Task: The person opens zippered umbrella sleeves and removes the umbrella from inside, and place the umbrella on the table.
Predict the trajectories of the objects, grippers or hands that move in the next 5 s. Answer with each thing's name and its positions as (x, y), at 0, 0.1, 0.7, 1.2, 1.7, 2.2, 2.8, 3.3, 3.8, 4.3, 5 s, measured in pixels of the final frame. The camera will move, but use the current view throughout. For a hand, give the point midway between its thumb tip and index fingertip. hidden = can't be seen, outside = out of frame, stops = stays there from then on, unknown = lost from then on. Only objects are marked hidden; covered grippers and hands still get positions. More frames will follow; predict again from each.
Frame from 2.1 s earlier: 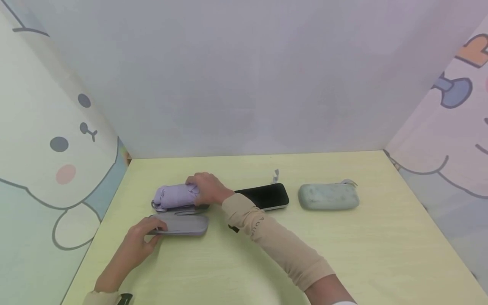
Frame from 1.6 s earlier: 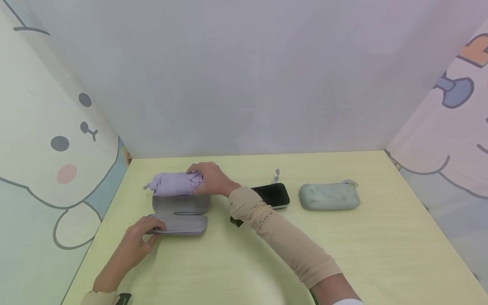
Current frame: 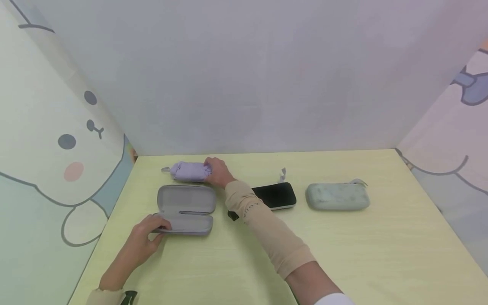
black zippered umbrella case: (269, 197) (269, 197) (269, 197) (269, 197) (269, 197) (269, 197) (269, 197) (274, 207) stops
left hand: (163, 236) (163, 236) (168, 231) (192, 212) (210, 200) (227, 195) (245, 199) (249, 204) stops
right hand: (202, 174) (202, 173) (206, 166) (216, 156) (241, 153) (264, 159) (287, 169) (289, 182) (290, 186) stops

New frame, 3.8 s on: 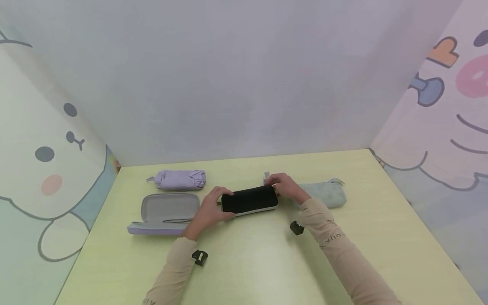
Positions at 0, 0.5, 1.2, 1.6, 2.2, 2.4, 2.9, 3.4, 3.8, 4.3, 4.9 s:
right hand: (273, 188) (271, 189) (272, 189) (274, 189) (278, 191) (279, 192) (282, 194) (283, 196) (283, 199) (283, 199) (283, 203)

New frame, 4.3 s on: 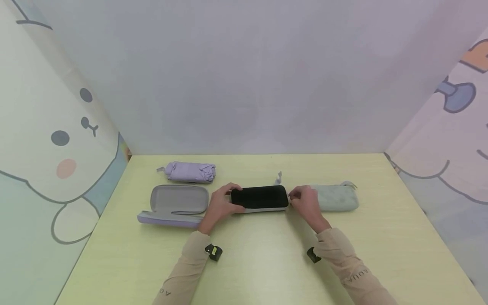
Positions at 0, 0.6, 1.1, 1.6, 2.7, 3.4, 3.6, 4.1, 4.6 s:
right hand: (293, 200) (293, 203) (293, 204) (292, 206) (295, 213) (295, 214) (295, 215) (294, 217) (290, 220)

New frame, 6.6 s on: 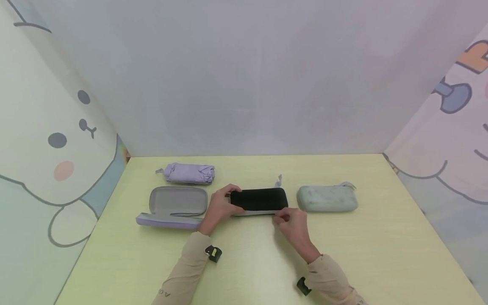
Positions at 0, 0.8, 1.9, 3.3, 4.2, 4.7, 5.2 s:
right hand: (277, 220) (268, 221) (261, 221) (253, 223) (257, 223) (258, 226) (260, 228)

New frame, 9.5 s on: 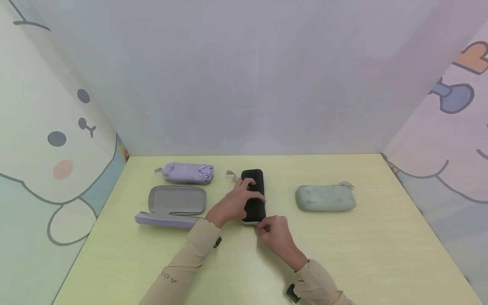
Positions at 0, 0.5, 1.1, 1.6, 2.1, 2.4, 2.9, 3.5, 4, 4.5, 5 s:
left hand: (253, 209) (254, 209) (255, 209) (252, 199) (245, 188) (243, 189) (239, 188) (240, 190) stops
right hand: (259, 232) (261, 233) (263, 234) (266, 233) (268, 232) (272, 230) (276, 227) (281, 225) stops

